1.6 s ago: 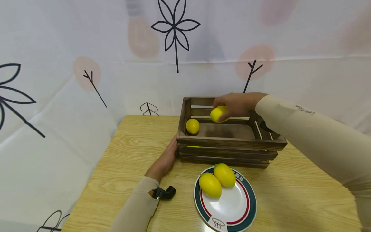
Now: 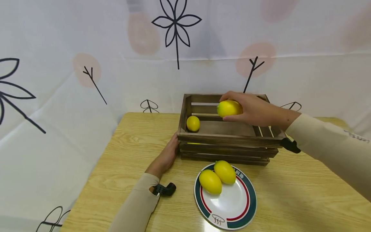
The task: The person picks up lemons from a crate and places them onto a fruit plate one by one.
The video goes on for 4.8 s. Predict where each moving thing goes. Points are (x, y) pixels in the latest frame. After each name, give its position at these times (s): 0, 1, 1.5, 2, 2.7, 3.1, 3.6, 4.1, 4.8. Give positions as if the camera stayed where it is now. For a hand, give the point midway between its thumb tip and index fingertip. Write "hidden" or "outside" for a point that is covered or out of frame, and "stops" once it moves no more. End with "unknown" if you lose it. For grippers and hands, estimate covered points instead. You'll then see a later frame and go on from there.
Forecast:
yellow lemon: (230, 110) (231, 121) (232, 134) (230, 148) (224, 168) (220, 175) (215, 185) (214, 195) (211, 204)
right hand: (228, 110) (229, 121) (231, 135) (229, 150) (223, 167) (218, 175) (212, 187) (210, 196) (209, 205)

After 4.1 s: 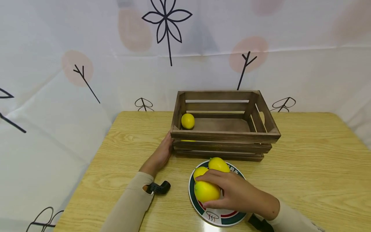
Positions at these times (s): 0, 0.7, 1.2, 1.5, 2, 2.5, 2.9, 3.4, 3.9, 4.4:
yellow lemon: (208, 192) (205, 201) stops
right hand: (204, 193) (203, 202) (204, 203) (204, 201) (208, 194) (217, 180) (222, 173) (225, 163) (231, 149) (225, 134)

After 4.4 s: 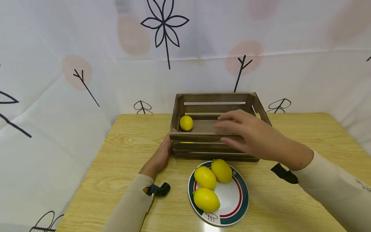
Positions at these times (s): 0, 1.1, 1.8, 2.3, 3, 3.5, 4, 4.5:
yellow lemon: (186, 123) (186, 123) (186, 123) (186, 123) (187, 123) (189, 122) (191, 115) (193, 103)
right hand: (222, 135) (199, 104) (192, 114) (190, 118) (189, 125) (191, 124) (194, 119) (194, 108)

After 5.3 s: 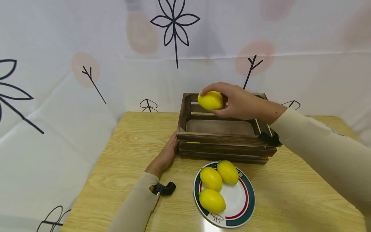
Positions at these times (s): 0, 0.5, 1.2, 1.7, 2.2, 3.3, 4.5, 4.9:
yellow lemon: (210, 101) (216, 111) (219, 132) (224, 147) (227, 158) (233, 179) (237, 194) (237, 195)
right hand: (212, 104) (220, 116) (224, 138) (229, 152) (233, 162) (238, 182) (242, 199) (242, 200)

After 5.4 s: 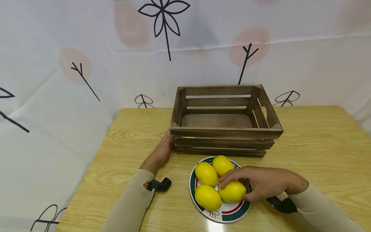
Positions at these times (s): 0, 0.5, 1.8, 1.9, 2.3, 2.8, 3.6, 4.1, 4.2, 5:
yellow lemon: (232, 191) (228, 185) (239, 187) stops
yellow lemon: (188, 136) (188, 136) (188, 136) (188, 136) (188, 136) (188, 136) (188, 136) (188, 136) (188, 136) (194, 130)
right hand: (237, 195) (236, 186) (221, 124) (218, 118) (208, 110) (194, 112) (191, 126) (192, 130) (193, 132) (195, 139)

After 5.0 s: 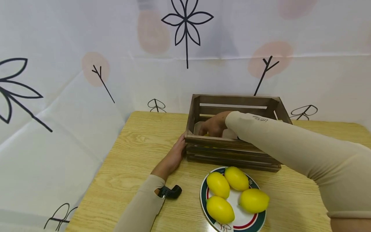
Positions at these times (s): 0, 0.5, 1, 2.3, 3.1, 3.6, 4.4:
yellow lemon: (208, 138) (209, 133) (214, 124) (233, 115) (246, 168) (239, 191) (237, 198)
right hand: (209, 147) (213, 139) (217, 130) (233, 118) (247, 172) (240, 196) (237, 204)

